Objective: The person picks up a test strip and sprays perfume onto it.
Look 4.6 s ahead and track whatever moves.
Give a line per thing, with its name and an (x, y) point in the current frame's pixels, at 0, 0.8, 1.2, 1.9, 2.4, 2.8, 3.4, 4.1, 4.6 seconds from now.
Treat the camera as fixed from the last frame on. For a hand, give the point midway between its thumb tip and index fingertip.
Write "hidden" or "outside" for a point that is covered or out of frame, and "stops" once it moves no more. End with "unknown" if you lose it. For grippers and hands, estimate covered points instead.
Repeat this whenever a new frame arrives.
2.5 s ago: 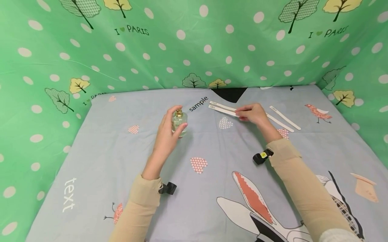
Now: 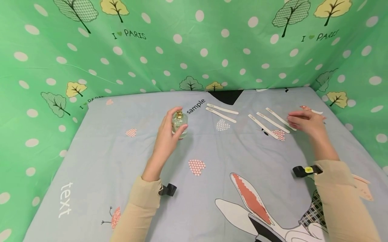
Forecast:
white paper test strip: (281, 119) (281, 119) (281, 118) (280, 117) (281, 109) (270, 105) (263, 101) (256, 104) (246, 106)
right hand: (287, 115) (292, 119) (291, 123) (289, 126) (291, 120) (285, 114) (278, 108) (268, 107) (257, 109)

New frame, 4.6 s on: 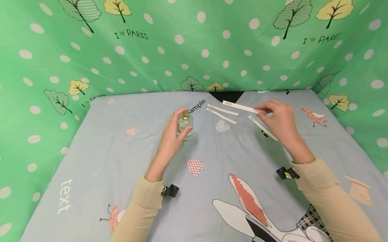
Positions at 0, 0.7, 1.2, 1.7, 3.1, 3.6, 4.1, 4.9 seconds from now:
white paper test strip: (241, 108) (227, 111) (218, 112) (214, 113) (219, 111) (218, 113) (218, 115) (219, 121)
right hand: (256, 110) (242, 113) (232, 114) (228, 115) (231, 115) (228, 116) (226, 118) (227, 120)

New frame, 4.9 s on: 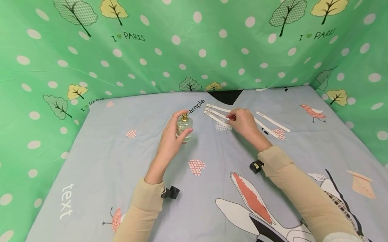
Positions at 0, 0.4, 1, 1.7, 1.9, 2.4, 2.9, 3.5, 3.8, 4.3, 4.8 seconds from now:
white paper test strip: (273, 122) (273, 122) (273, 122) (273, 122) (273, 122) (273, 122) (273, 122) (274, 122) (274, 121) (270, 115) (263, 111)
right hand: (226, 119) (234, 114) (253, 110) (282, 110) (285, 111) (290, 116) (289, 124) (288, 129) (288, 129) (284, 123) (277, 117)

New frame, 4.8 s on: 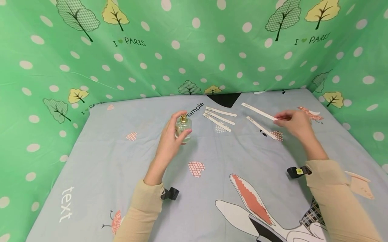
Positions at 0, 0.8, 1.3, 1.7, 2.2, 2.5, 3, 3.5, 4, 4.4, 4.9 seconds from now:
glass perfume bottle: (184, 126) (185, 127) (185, 128) (186, 128) (186, 128) (186, 128) (187, 129) (188, 130) (190, 130) stops
white paper test strip: (259, 112) (244, 111) (237, 112) (233, 114) (229, 115) (228, 116) (225, 118) (222, 119) (220, 119) (219, 120) (216, 120)
left hand: (186, 121) (188, 121) (188, 121) (188, 122) (188, 122) (188, 122) (190, 123) (191, 124) (192, 124) (194, 125) (195, 126)
right hand: (274, 119) (260, 117) (253, 117) (249, 118) (246, 120) (244, 120) (241, 121) (238, 122) (236, 122) (234, 122) (232, 123)

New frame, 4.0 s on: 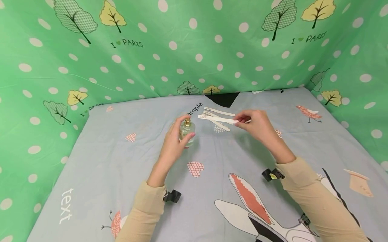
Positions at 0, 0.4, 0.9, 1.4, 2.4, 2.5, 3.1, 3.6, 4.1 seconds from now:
right hand: (234, 122) (232, 122) (230, 123) (228, 123) (227, 122) (227, 121) (226, 122) (226, 123) (224, 125)

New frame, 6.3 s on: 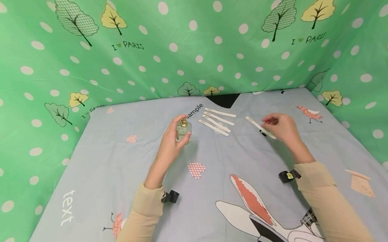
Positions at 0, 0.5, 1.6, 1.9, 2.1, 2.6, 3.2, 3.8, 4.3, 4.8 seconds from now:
white paper test strip: (261, 128) (261, 128) (258, 128) (256, 130) (254, 126) (248, 121) (236, 119) (222, 119) (212, 121) (208, 124)
right hand: (262, 123) (268, 126) (272, 137) (271, 137) (268, 135) (260, 130) (250, 127) (235, 126) (226, 129) (222, 130)

